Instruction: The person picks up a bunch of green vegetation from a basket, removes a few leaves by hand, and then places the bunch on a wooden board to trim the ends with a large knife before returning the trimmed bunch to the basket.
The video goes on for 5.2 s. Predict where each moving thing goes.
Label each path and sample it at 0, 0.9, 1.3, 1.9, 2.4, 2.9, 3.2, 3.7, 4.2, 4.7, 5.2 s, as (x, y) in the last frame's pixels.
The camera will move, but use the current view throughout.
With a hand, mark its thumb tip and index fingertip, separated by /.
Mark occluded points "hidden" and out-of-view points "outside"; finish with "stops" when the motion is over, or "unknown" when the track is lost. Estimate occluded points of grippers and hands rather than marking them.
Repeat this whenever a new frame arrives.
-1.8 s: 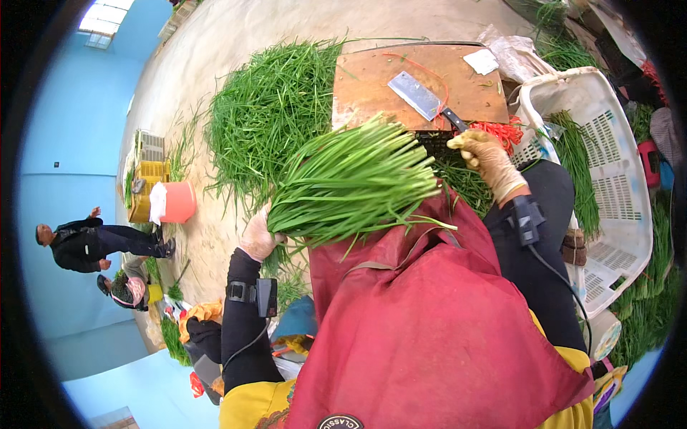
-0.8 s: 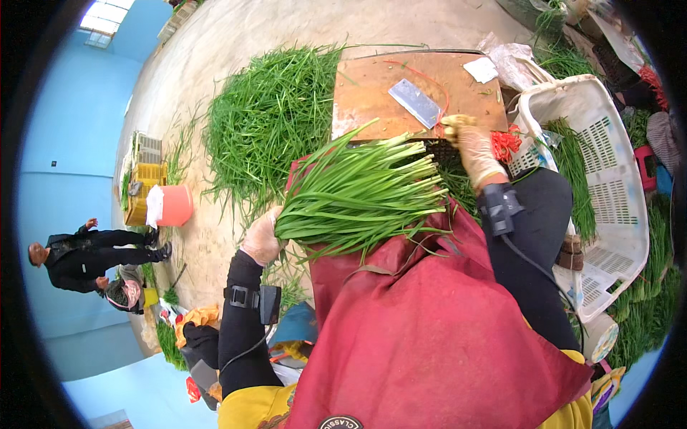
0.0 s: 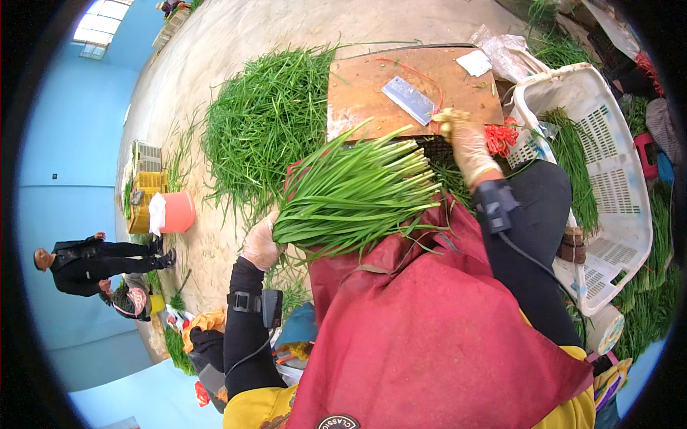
bunch of green garlic chives: (352, 196) (351, 193) (343, 196) (344, 196) (343, 196) (343, 196) (342, 196) (349, 193) (343, 192) (339, 189) (330, 184)
left hand: (288, 238)/(291, 216) (291, 239)/(293, 219) (290, 242)/(294, 221) (292, 237)/(295, 219) (293, 242)/(297, 219) (293, 241)/(295, 216) (292, 242)/(292, 216) (293, 246)/(296, 222) (293, 246)/(292, 225) (292, 245)/(289, 225) (287, 242)/(291, 231)
right hand: (434, 112)/(430, 118) (418, 162)/(418, 155) (393, 170)/(395, 155) (396, 176)/(394, 168) (389, 153)/(397, 149) (387, 170)/(395, 161) (395, 154)/(399, 151) (444, 158)/(443, 154) (421, 171)/(432, 171) (415, 207)/(401, 192) (437, 180)/(433, 173)

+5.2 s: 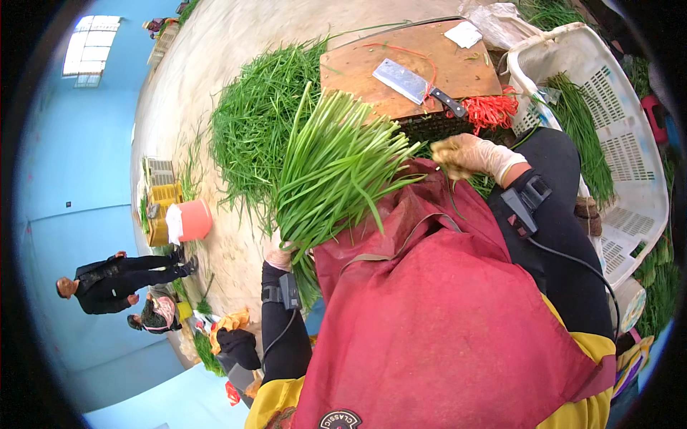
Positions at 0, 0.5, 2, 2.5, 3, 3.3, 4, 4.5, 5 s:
right hand: (436, 159)/(434, 153) (415, 121)/(410, 119) (414, 135)/(404, 129) (436, 155)/(424, 144) (406, 159)/(398, 164) (441, 145)/(438, 146) (441, 159)/(441, 156) (376, 163)/(380, 154) (413, 163)/(421, 160)

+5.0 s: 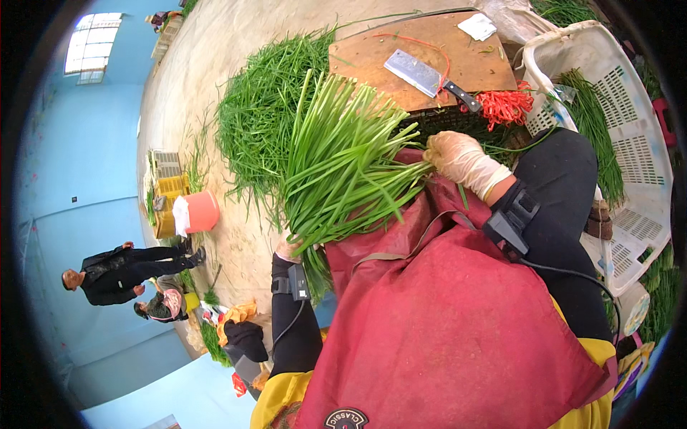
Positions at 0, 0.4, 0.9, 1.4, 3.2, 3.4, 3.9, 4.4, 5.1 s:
bunch of green garlic chives: (340, 167) (342, 167) (341, 168) (339, 168) (342, 167) (341, 166) (342, 167) (347, 175) (356, 178)
right hand: (426, 158)/(434, 155) (431, 127)/(423, 116) (407, 167)/(406, 150) (379, 166)/(378, 159) (468, 145)/(461, 141) (435, 167)/(431, 165) (446, 123)/(434, 123) (399, 90)/(386, 72) (427, 136)/(418, 125)

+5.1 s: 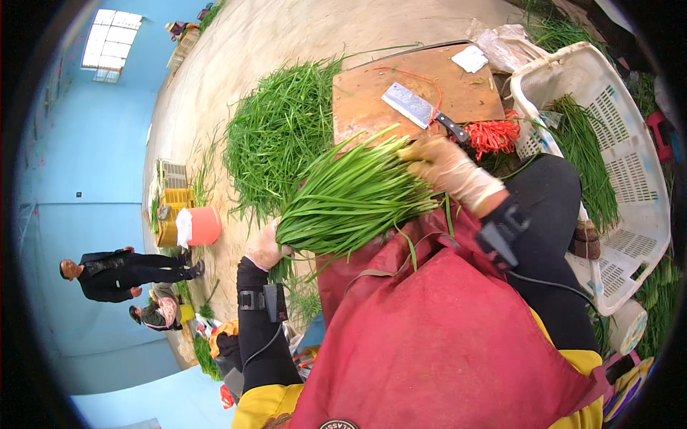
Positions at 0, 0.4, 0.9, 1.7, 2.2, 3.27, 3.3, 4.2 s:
bunch of green garlic chives: (350, 202) (349, 201) (288, 140) (345, 227) (341, 231) (349, 225) stops
left hand: (293, 247)/(298, 227) (286, 242)/(290, 220) (217, 169)/(219, 135) (302, 288)/(319, 257) (307, 285)/(323, 255) stops
right hand: (414, 164)/(406, 154) (431, 148)/(426, 144) (480, 132)/(471, 123) (430, 175)/(417, 169) (369, 217)/(356, 211) (412, 171)/(405, 160) (422, 168)/(416, 159) (380, 206)/(386, 200)

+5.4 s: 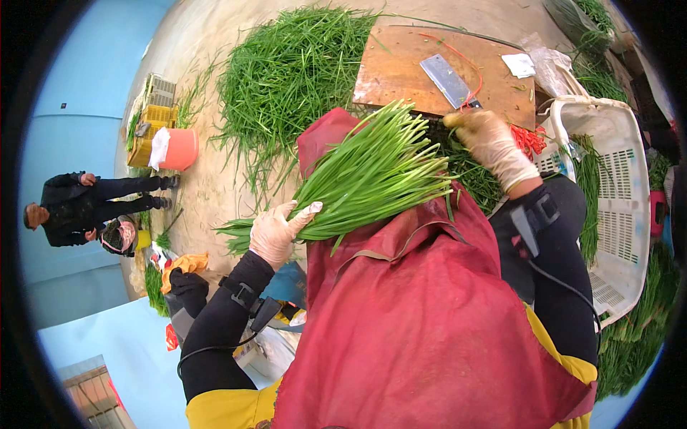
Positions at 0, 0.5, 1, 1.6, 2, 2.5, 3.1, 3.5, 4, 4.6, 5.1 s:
right hand: (454, 132)/(455, 126) (399, 178)/(414, 174) (419, 166)/(423, 162) (446, 151)/(455, 154) (469, 137)/(470, 138) (415, 145)/(416, 143) (422, 117)/(419, 105) (409, 109)/(409, 101) (391, 119)/(390, 113) (484, 136)/(476, 130) (391, 151)/(385, 140)

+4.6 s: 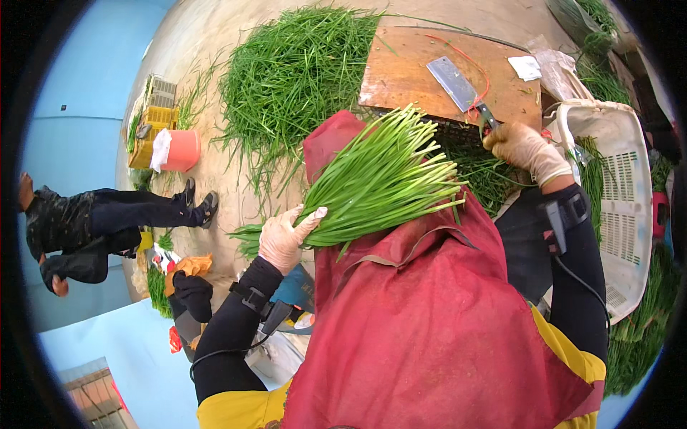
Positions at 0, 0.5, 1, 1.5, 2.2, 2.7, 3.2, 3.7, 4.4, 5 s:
bunch of green garlic chives: (374, 187) (361, 192) (364, 189) (360, 191) (373, 184) (366, 188) (372, 179) stops
left hand: (294, 234)/(323, 209) (294, 234)/(325, 208) (294, 232)/(325, 208) (297, 234)/(325, 208) (294, 236)/(322, 209) (294, 234)/(321, 210) (306, 241)/(317, 209) (313, 244)/(317, 210) stops
right hand: (492, 140)/(484, 134) (399, 155)/(393, 144) (407, 146)/(405, 136) (387, 148)/(382, 133) (490, 134)/(492, 133) (413, 126)/(425, 126) (484, 156)/(477, 144) (436, 205)/(428, 183) (439, 167)/(438, 157) (463, 143)/(457, 146)

